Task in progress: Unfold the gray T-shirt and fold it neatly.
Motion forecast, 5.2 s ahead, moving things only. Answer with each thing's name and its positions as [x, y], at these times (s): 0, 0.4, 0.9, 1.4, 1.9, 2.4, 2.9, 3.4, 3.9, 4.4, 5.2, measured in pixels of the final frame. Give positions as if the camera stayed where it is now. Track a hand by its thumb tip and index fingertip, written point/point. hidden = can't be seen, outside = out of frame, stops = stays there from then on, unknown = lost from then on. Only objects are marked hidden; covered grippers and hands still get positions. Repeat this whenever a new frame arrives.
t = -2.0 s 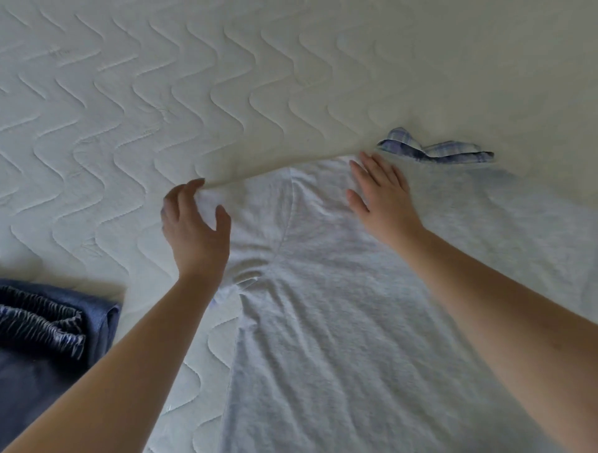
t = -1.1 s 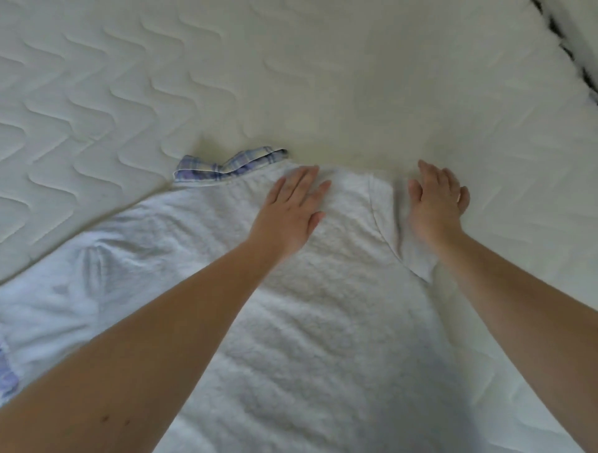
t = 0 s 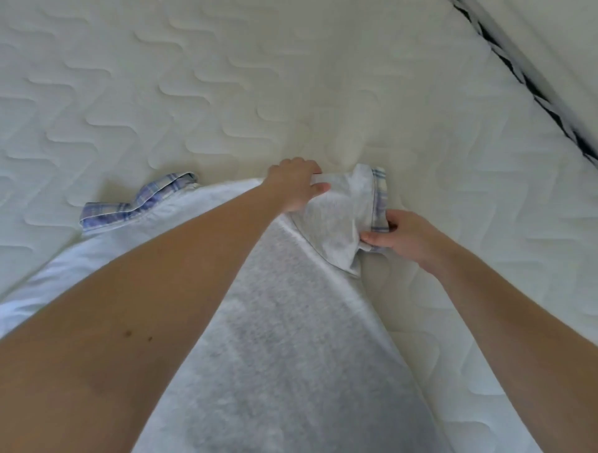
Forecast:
gray T-shirt with plaid trim: [257, 332] [269, 343] [253, 342] [259, 341] [258, 340] [257, 344] [267, 345] [242, 363] [203, 374] [207, 369] [210, 360]
left hand: [327, 182]/[317, 169] [355, 173]/[351, 169] [374, 172]/[363, 175] [368, 163]/[363, 171] [385, 177]/[374, 177] [375, 189]/[371, 181] [367, 181]/[375, 185] [262, 244]/[284, 224] [144, 319]/[153, 303] [190, 230]/[193, 223] [237, 210]/[242, 179]
right hand: [356, 236]/[360, 231] [390, 218]/[395, 221] [380, 262]/[381, 246] [394, 249]/[393, 232] [390, 267]/[407, 264] [391, 252]/[401, 253] [388, 245]/[400, 241] [347, 272]/[361, 270] [224, 360]/[224, 361] [236, 370]/[238, 330] [205, 344]/[209, 336]

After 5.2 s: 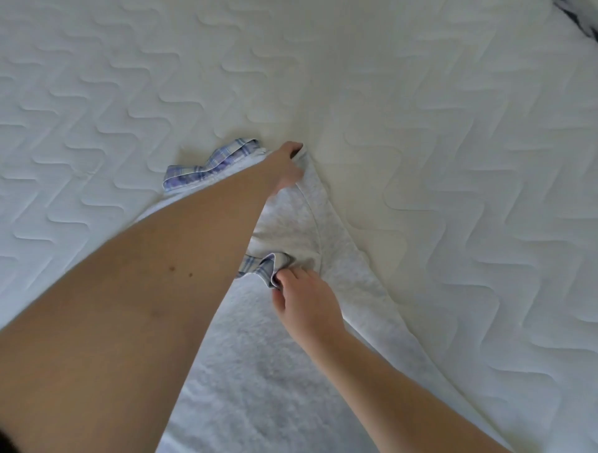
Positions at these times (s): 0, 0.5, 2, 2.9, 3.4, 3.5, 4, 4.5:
gray T-shirt with plaid trim: [266, 318] [255, 335] [274, 393] [261, 353] [253, 338] [244, 338] [247, 328] [258, 335]
left hand: [297, 172]/[300, 144] [337, 269]/[329, 287] outside [344, 299]/[343, 316] [322, 306]/[314, 310] [310, 287]/[310, 296] [313, 287]/[285, 264] [367, 368]/[365, 364]
right hand: [277, 285]/[279, 280] [393, 363]/[410, 323] outside outside/[427, 439] [429, 441]/[422, 420] [418, 430]/[409, 410] [382, 382]/[393, 374] [408, 390]/[396, 370]

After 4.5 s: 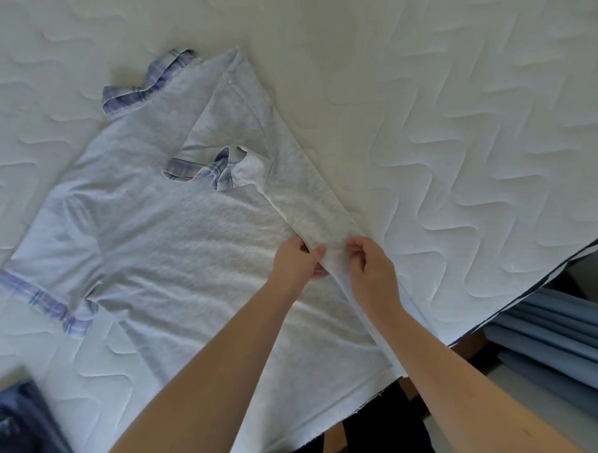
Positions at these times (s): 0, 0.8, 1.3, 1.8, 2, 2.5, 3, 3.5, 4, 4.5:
gray T-shirt with plaid trim: [224, 234] [224, 232] [235, 224] [224, 221] [214, 223] [211, 228] [205, 231] [203, 231] [194, 206] [234, 225]
left hand: [324, 248]/[322, 245] [168, 107]/[170, 113] [243, 45]/[236, 57] [238, 60]/[224, 61] [204, 106]/[187, 111] [172, 150]/[173, 158] [163, 126]/[164, 146] [181, 127]/[177, 122] [276, 168]/[271, 157] [233, 97]/[242, 79]
right hand: [358, 255]/[347, 244] [273, 188]/[264, 163] [271, 180]/[269, 152] [260, 201]/[265, 166] [259, 199]/[260, 177] [234, 178]/[238, 179] [241, 216]/[241, 214] [234, 210]/[227, 197] [290, 137]/[271, 145] [288, 159]/[273, 142]

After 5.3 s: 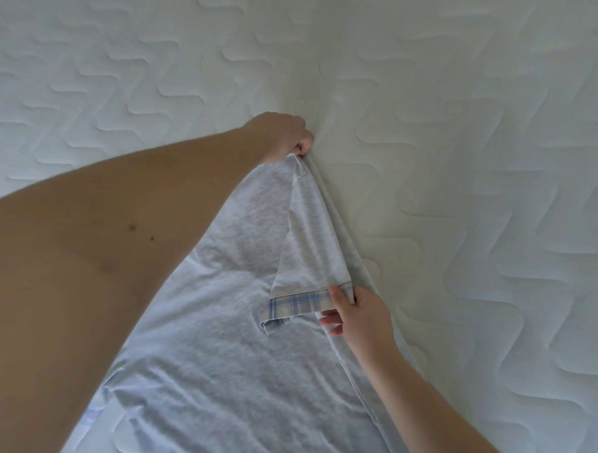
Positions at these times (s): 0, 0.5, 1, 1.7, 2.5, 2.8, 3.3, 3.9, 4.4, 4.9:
gray T-shirt with plaid trim: [248, 322] [254, 329] [264, 329] [239, 342] [245, 366] [249, 390] [262, 406] [268, 420] [267, 443] [249, 405]
left hand: [296, 146]/[298, 154] [300, 159]/[299, 159] [304, 162]/[300, 149] [301, 296]/[280, 290] [352, 415]/[363, 423] outside outside outside outside outside
right hand: [332, 286]/[329, 298] [338, 289]/[338, 309] [349, 288]/[342, 309] [372, 292]/[376, 295] outside/[385, 439] outside outside outside outside outside

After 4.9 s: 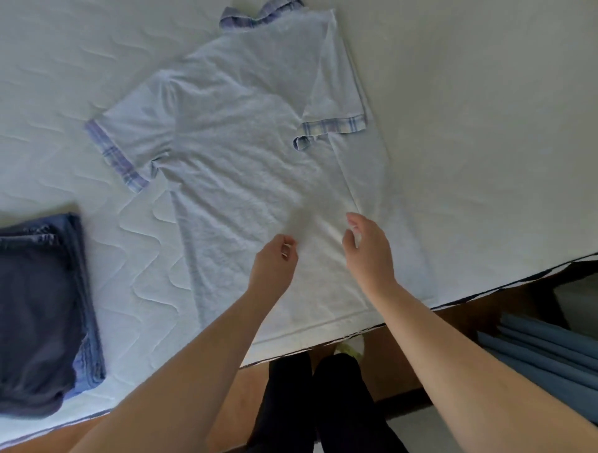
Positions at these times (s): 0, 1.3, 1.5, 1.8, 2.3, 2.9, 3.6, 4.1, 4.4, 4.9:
gray T-shirt with plaid trim: [276, 168] [260, 160] [254, 152] [262, 138] [279, 148] [285, 144] stops
left hand: [293, 247]/[295, 245] [120, 109]/[122, 117] [148, 87]/[153, 100] [224, 83]/[229, 90] [178, 68]/[193, 55] [196, 56]/[192, 55] [211, 45]/[203, 51] [222, 35]/[208, 53] [207, 30]/[208, 39] [205, 45]/[199, 50]
right hand: [349, 231]/[349, 214] [205, 117]/[193, 106] [203, 93]/[199, 94] [254, 57]/[221, 76] [249, 91]/[253, 101] [281, 105]/[285, 120] [266, 91]/[262, 97] [278, 108]/[282, 118] [279, 107]/[282, 116] [275, 107]/[277, 116]

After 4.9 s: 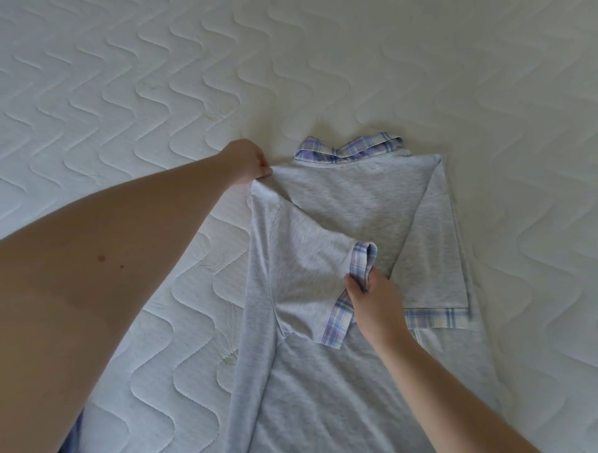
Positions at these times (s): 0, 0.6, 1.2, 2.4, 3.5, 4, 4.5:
gray T-shirt with plaid trim: [353, 316] [354, 315] [364, 306] [369, 363] [370, 417] [371, 442] [373, 414]
left hand: [272, 169]/[263, 168] [260, 178]/[256, 175] [278, 174]/[259, 175] [250, 360]/[258, 387] outside outside outside
right hand: [349, 274]/[350, 288] [345, 275]/[346, 281] [356, 270]/[363, 276] [278, 348]/[276, 350] outside outside outside

